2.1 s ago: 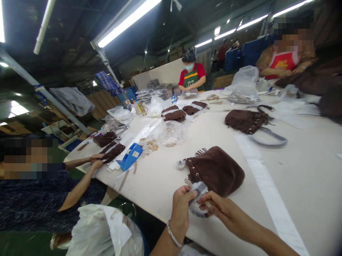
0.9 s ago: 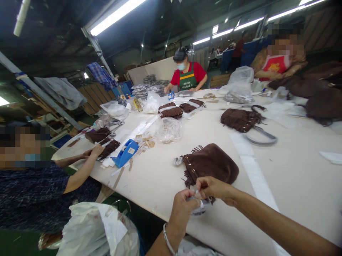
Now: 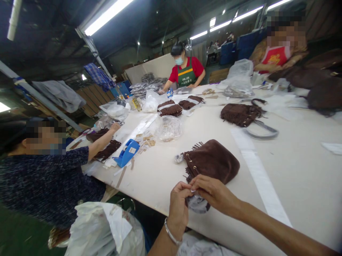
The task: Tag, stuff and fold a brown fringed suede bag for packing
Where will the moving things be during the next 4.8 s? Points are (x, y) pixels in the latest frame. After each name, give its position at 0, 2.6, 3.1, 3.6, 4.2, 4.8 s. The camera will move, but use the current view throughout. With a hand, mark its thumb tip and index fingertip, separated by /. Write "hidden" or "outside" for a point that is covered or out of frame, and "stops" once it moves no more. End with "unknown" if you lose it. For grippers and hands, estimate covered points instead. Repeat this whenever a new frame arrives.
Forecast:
coiled plastic-wrapped bag strap: (198, 200) hidden hidden (201, 190) (198, 189) (196, 189)

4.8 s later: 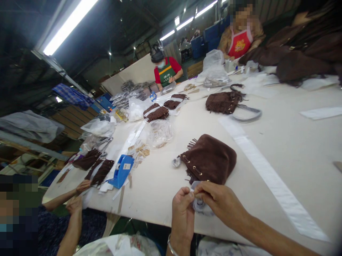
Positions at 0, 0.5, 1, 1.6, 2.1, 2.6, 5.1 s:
brown fringed suede bag: (209, 160) (209, 160) (209, 160) (209, 160) (209, 160) (208, 169) (200, 165)
coiled plastic-wrapped bag strap: (199, 196) (199, 198) (198, 198) (196, 207) (206, 216) (195, 210) (137, 155)
left hand: (193, 194)/(190, 192) (191, 196)/(189, 196) (191, 194)/(190, 198) (195, 203)/(196, 204) (194, 206)/(197, 204) (187, 199)/(189, 204) unknown
right hand: (200, 193)/(198, 195) (198, 197)/(197, 187) (200, 199)/(195, 189) (203, 207)/(201, 205) (210, 218)/(211, 216) (205, 161)/(202, 145) (180, 178)/(172, 162)

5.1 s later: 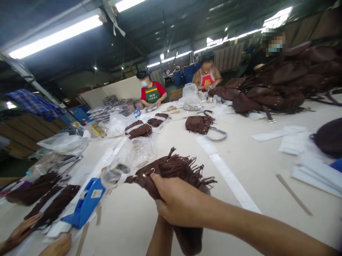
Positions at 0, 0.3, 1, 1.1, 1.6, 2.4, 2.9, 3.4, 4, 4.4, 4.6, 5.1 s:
brown fringed suede bag: (179, 186) (168, 222) (180, 212) (179, 209) (176, 208) (178, 214) (177, 214) (175, 212) (171, 211) (174, 211) (176, 212) (177, 210)
coiled plastic-wrapped bag strap: (111, 178) (161, 172) stops
right hand: (160, 203)/(152, 185) (165, 222)/(159, 216) (196, 192)/(195, 179) (192, 191)/(190, 178) (195, 221)/(185, 204) (174, 208)/(175, 205) (192, 218)/(186, 210) (187, 215)/(182, 205) (175, 205)/(174, 207) (185, 233)/(176, 230) (192, 238)/(180, 238) (201, 241)/(186, 239)

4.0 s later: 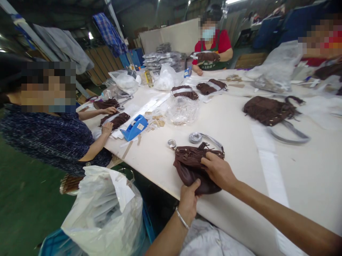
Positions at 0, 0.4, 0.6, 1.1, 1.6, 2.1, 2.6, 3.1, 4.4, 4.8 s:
brown fringed suede bag: (198, 169) (200, 170) (202, 172) (203, 171) (203, 170) (202, 168) (201, 170) (204, 170) stops
left hand: (200, 181)/(199, 178) (188, 178)/(198, 179) (184, 177)/(200, 181) (185, 180)/(202, 181) (203, 193)/(202, 178) (200, 197)/(201, 185) (196, 197)/(198, 190) (182, 184)/(183, 181) (182, 190)/(187, 185) (191, 173)/(191, 160)
right hand: (205, 167)/(205, 167) (207, 188)/(199, 182) (210, 195)/(200, 188) (215, 201)/(203, 191) (217, 201)/(206, 198) (196, 178)/(190, 166) (173, 152)/(176, 148) (179, 150)/(181, 148) stops

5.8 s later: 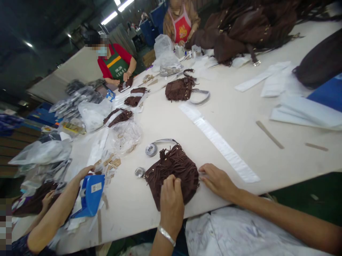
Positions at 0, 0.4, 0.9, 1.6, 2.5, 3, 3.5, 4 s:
left hand: (177, 189)/(180, 181) (185, 183)/(187, 179) (181, 180)/(182, 183) (178, 177)/(179, 182) (187, 186)/(188, 182) (187, 188)/(188, 183) (195, 194)/(196, 178) (193, 196)/(193, 186)
right hand: (203, 178)/(200, 174) (196, 176)/(194, 173) (196, 175)/(194, 174) (197, 178)/(198, 180) (200, 177)/(202, 176) (198, 176)/(196, 176) (203, 179)/(202, 181) (188, 180)/(180, 166)

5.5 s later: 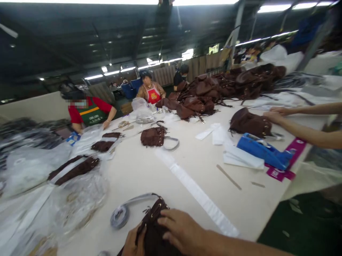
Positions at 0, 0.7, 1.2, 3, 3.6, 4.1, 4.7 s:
brown fringed suede bag: (155, 233) outside outside (154, 251) (154, 246) (156, 247) (160, 250)
left hand: (145, 226)/(148, 224) (137, 234)/(141, 230) (133, 241)/(136, 234) outside outside outside outside
right hand: (168, 236)/(160, 222) (143, 224)/(142, 222) (146, 230)/(142, 233) (131, 246)/(129, 252) outside (127, 249)/(124, 253) (140, 239)/(138, 239)

